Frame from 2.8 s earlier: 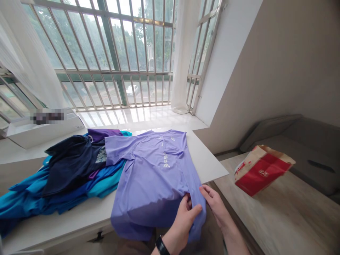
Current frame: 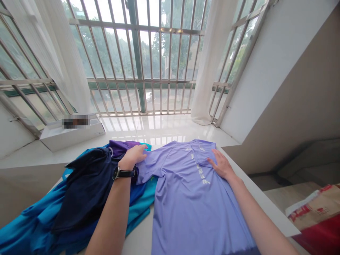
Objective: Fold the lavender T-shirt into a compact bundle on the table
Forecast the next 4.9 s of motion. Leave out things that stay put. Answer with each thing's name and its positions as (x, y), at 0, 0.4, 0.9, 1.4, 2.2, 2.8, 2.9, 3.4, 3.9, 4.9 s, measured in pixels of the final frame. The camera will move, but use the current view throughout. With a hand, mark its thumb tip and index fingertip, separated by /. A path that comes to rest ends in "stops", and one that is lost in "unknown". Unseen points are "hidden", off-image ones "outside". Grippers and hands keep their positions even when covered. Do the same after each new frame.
right hand: (210, 158)/(212, 150) (187, 148)/(185, 143) (172, 159)/(168, 159) (176, 157)/(178, 161) (183, 160)/(185, 151) (184, 161)/(179, 160) stops

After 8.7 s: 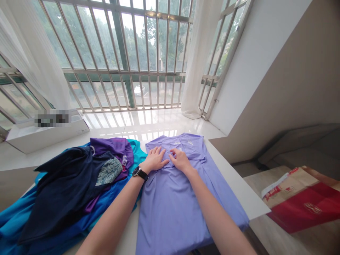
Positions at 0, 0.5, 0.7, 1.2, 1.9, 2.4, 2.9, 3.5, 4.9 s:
left hand: (168, 160)/(165, 150) (165, 155)/(163, 147) (159, 148)/(157, 141) (160, 151)/(156, 145) (152, 147)/(152, 147) (157, 146)/(155, 148) (158, 144)/(157, 146) (154, 142)/(155, 143) (169, 150)/(170, 143)
right hand: (170, 156)/(169, 152) (166, 147)/(166, 148) (169, 146)/(167, 144) (173, 147)/(170, 143) (175, 147)/(172, 147) (175, 146)/(173, 147) (175, 146)/(173, 147) (174, 146)/(172, 146) (175, 145)/(174, 139)

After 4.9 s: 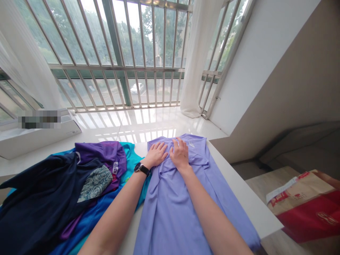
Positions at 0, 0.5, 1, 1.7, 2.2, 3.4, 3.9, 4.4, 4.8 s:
right hand: (172, 148)/(172, 141) (163, 153)/(167, 146) unknown

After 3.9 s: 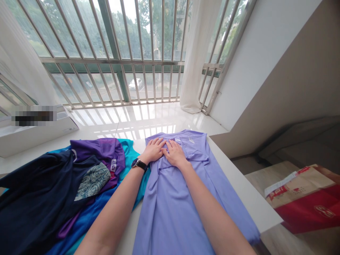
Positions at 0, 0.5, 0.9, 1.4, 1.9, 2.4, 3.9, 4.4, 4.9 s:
left hand: (164, 149)/(166, 141) (164, 150)/(166, 142) (163, 149)/(166, 141) (164, 149)/(166, 142) (165, 149)/(167, 141) (161, 142)/(164, 139) (155, 157)/(157, 157) (155, 141)/(154, 141) (160, 142)/(161, 140)
right hand: (162, 149)/(166, 142) (162, 149)/(166, 142) (163, 149)/(166, 142) (163, 149)/(166, 142) (163, 148)/(166, 142) (163, 150)/(166, 142) (165, 148)/(167, 141) (164, 151)/(167, 142) (183, 145)/(183, 142)

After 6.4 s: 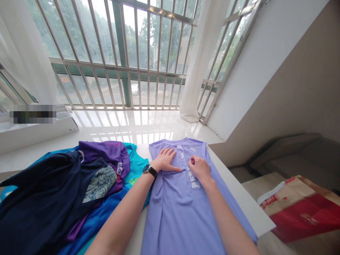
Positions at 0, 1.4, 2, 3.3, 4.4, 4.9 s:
lavender T-shirt: (185, 195) (186, 196) (185, 193) (183, 194) (202, 241) (202, 241)
left hand: (181, 171)/(177, 152) (180, 170)/(177, 153) (180, 170)/(177, 152) (175, 156)/(172, 150) outside outside
right hand: (191, 160)/(190, 161) (182, 149)/(183, 149) (181, 148)/(180, 150) (190, 160)/(191, 152) outside outside

